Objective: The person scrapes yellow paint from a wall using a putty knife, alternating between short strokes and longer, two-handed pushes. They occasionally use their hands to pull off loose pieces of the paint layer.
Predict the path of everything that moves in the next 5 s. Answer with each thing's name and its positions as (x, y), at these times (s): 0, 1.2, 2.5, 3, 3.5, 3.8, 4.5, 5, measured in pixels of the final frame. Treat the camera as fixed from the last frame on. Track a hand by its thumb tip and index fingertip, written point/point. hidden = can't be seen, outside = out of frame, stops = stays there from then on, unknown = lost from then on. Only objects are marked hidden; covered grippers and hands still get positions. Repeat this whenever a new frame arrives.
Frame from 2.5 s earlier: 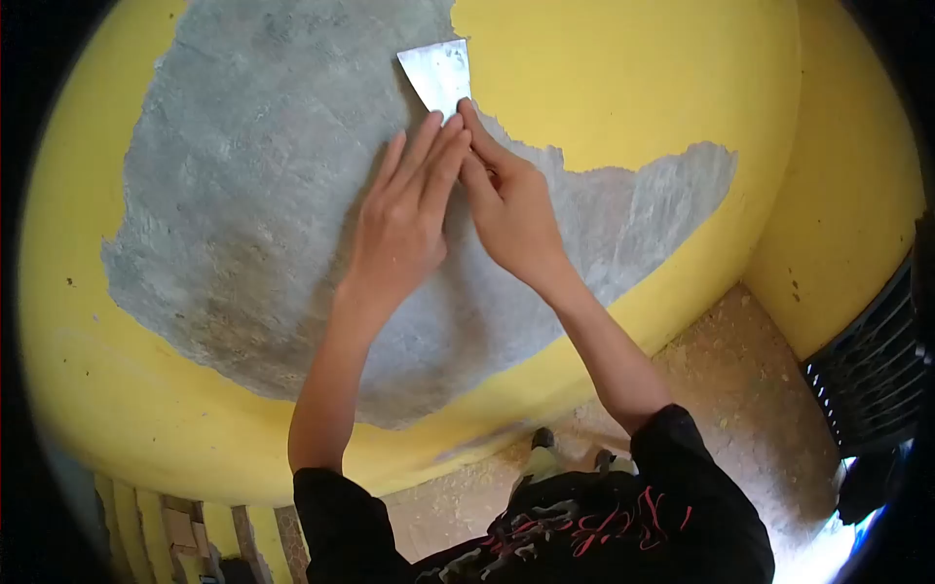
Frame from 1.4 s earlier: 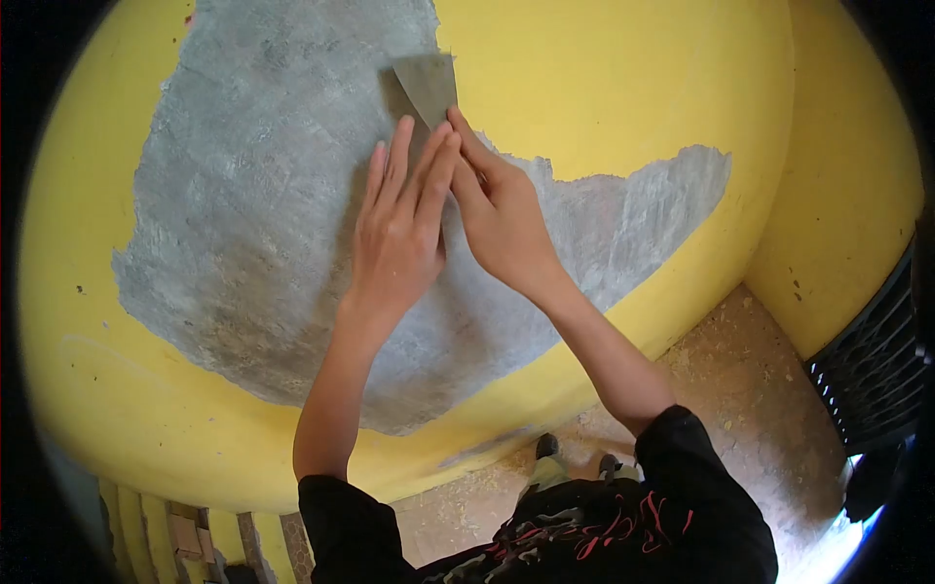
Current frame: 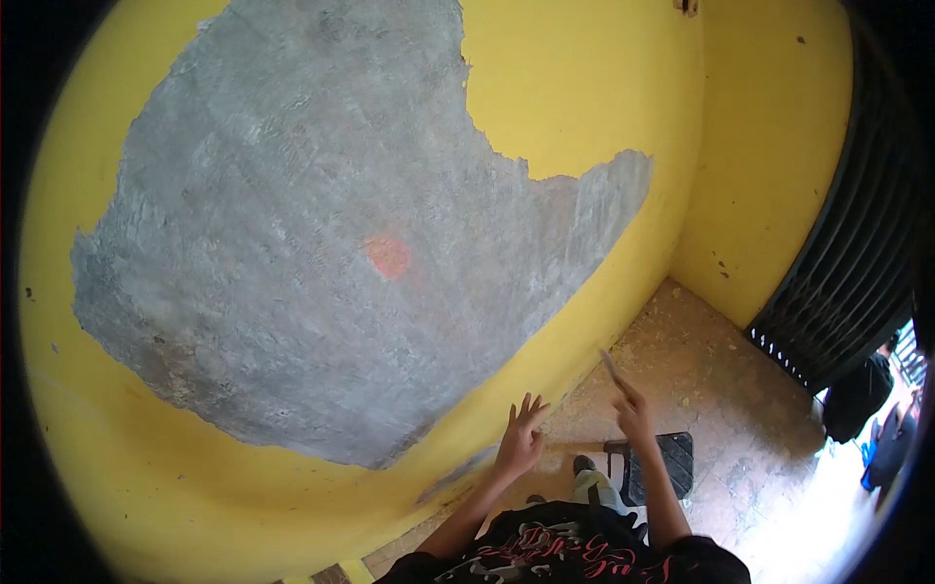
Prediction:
metal putty knife with wooden handle: (615, 374) (450, 158) (457, 144) (457, 151) (455, 162) (453, 145) (454, 144) (446, 141)
left hand: (534, 433)/(548, 405) (456, 224)/(469, 207) (470, 220)/(472, 211) (464, 212)/(476, 207) (473, 225)/(482, 216) (467, 214)/(486, 214) (470, 201)/(494, 207) (461, 203)/(486, 209)
right hand: (617, 403)/(617, 379) (450, 195)/(460, 152) (461, 185)/(460, 131) (462, 189)/(461, 132) (458, 186)/(456, 128) (456, 178)/(453, 121) (458, 169)/(462, 112) (447, 171)/(447, 113)

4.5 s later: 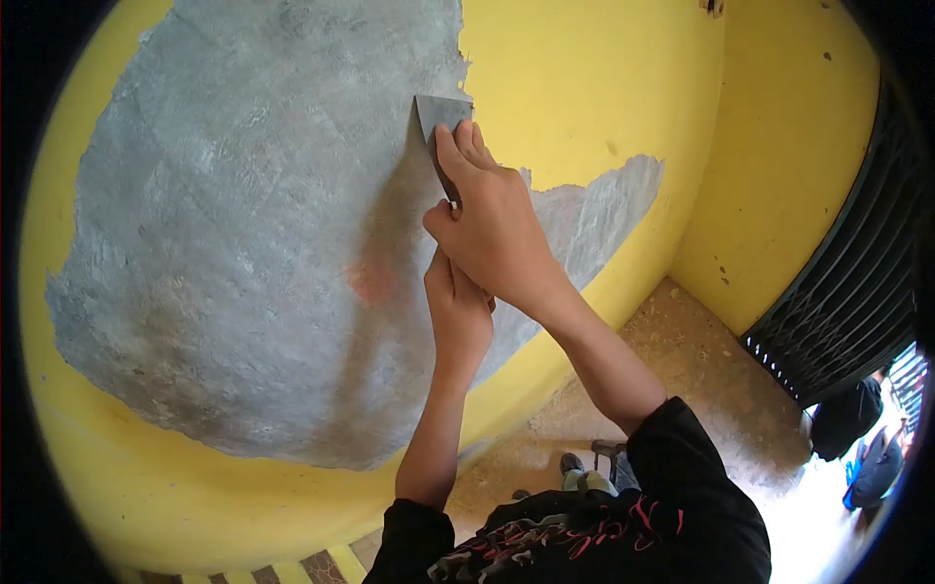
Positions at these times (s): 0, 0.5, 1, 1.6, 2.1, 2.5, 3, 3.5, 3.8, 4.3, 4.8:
metal putty knife with wooden handle: (446, 161) (435, 158) (447, 152) (446, 160) (444, 126) (441, 92) (441, 86) (456, 75) (447, 86) (442, 79) (445, 66)
left hand: (461, 231)/(489, 234) (450, 235)/(480, 238) (448, 226)/(478, 243) (446, 226)/(479, 243) (450, 196)/(480, 224) (434, 170)/(469, 195) (438, 147)/(471, 190) (462, 141)/(490, 170) (446, 161)/(480, 207) (445, 157)/(476, 202) (459, 144)/(474, 188)
right hand: (449, 192)/(456, 122) (436, 195)/(438, 124) (442, 200)/(451, 131) (446, 182)/(452, 123) (443, 155)/(452, 89) (432, 128)/(440, 64) (429, 110)/(445, 73) (437, 109)/(453, 58) (429, 125)/(444, 102) (423, 117)/(438, 75) (425, 99)/(439, 68)

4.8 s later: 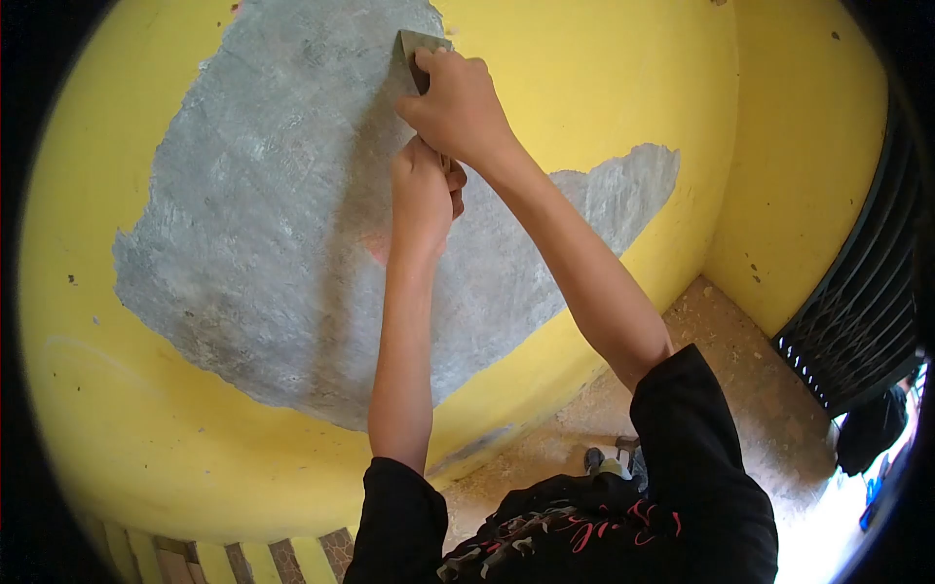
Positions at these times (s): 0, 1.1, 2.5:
metal putty knife with wooden handle: (422, 79) (438, 107) (524, 260)
left hand: (434, 134)/(444, 164) (445, 165)/(467, 192) (546, 335)/(530, 316)
right hand: (413, 104)/(426, 79) (435, 132)/(442, 99) (527, 310)/(531, 253)

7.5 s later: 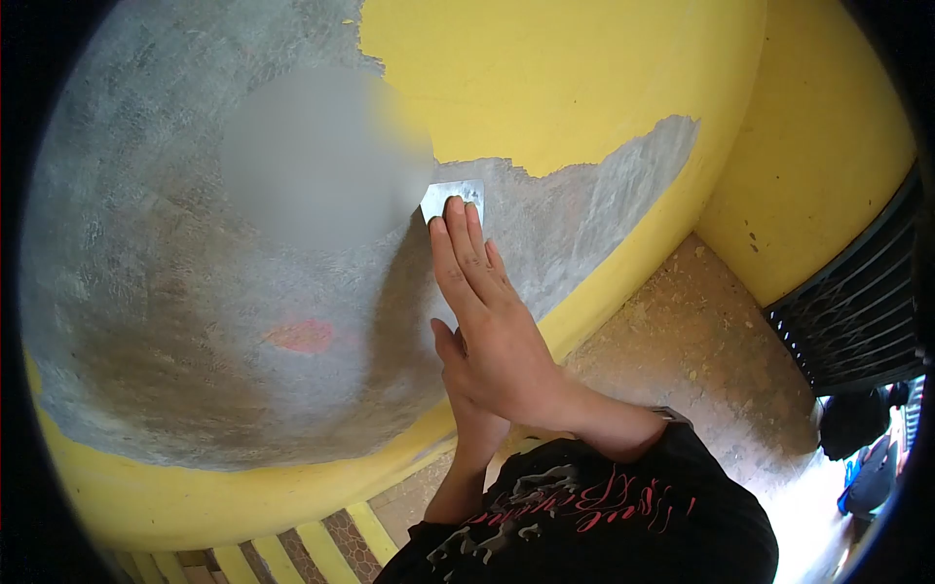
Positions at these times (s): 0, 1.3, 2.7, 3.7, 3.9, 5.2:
metal putty knife with wooden handle: (457, 231) (447, 220) (403, 244) (515, 344) (492, 398) (307, 530)
right hand: (471, 318)/(441, 218) (445, 299)/(415, 198) (402, 287)/(380, 176) (553, 336)/(563, 304) (620, 410)/(627, 405) (640, 501)/(644, 503)

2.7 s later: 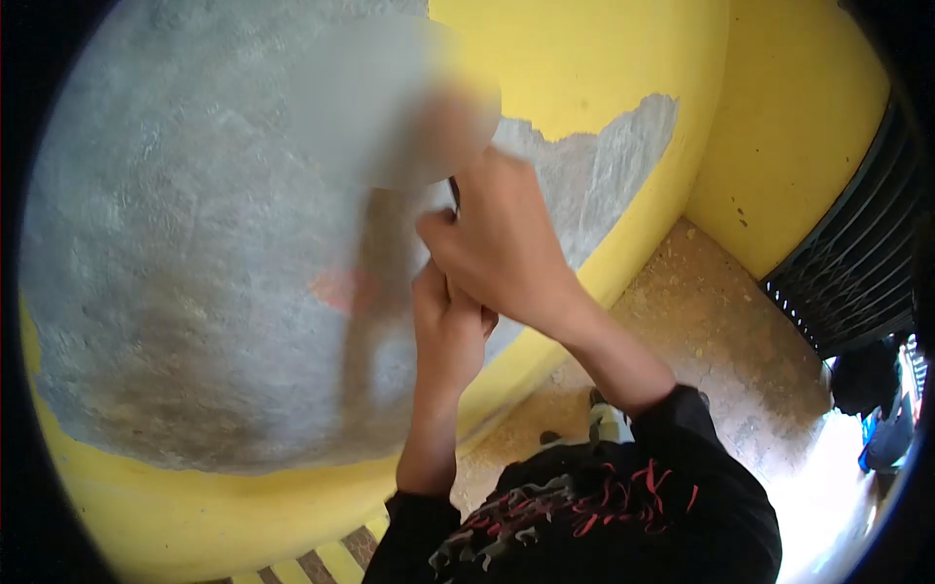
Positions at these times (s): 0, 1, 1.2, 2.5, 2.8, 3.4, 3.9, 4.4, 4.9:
metal putty knife with wooden handle: (457, 175) (535, 315) (511, 385) (333, 539) (443, 403) (589, 391) (455, 274) (412, 166) (425, 136)
left hand: (476, 260)/(489, 255) (529, 350)/(520, 357) (509, 409)/(499, 411) (363, 542)/(358, 540) (500, 436)/(471, 428) (584, 436)/(576, 427) (436, 374)/(451, 365) (394, 378)/(361, 356) (493, 393)/(485, 332)
right hand: (458, 212)/(443, 111) (571, 301)/(576, 271) (635, 387)/(641, 383) (667, 478)/(670, 479) (648, 469)/(654, 466) (625, 462)/(640, 425) (432, 414)/(412, 381) (417, 385)/(404, 305) (410, 309)/(387, 284)

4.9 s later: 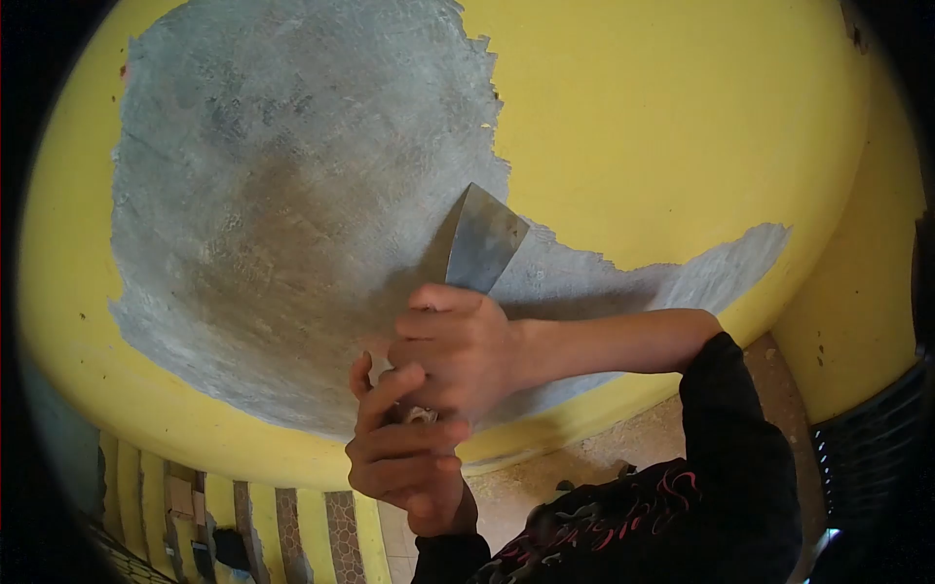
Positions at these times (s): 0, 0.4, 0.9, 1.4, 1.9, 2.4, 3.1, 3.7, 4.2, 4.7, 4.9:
metal putty knife with wooden handle: (470, 274) (462, 281) (455, 295) (461, 289) (435, 315) (470, 335) (518, 322) (535, 313) (549, 304) (546, 340) (546, 340)
left hand: (415, 504)/(438, 463) (397, 504)/(407, 463) (434, 493)/(448, 443) (434, 512)/(437, 452) (387, 558)/(431, 518) (317, 526)/(351, 506) (407, 409)/(435, 407) (438, 482)/(438, 435) (470, 510)/(480, 448) (515, 514)/(521, 481) (522, 512)/(534, 483)
right hand: (413, 408)/(400, 388) (393, 412)/(397, 398) (404, 441)/(411, 424) (394, 497)/(400, 437) (409, 457)/(435, 451) (419, 491)/(452, 465) (473, 440)/(503, 426) (483, 446)/(508, 435) (495, 427)/(523, 411) (495, 489)/(502, 470) (493, 483)/(499, 459)

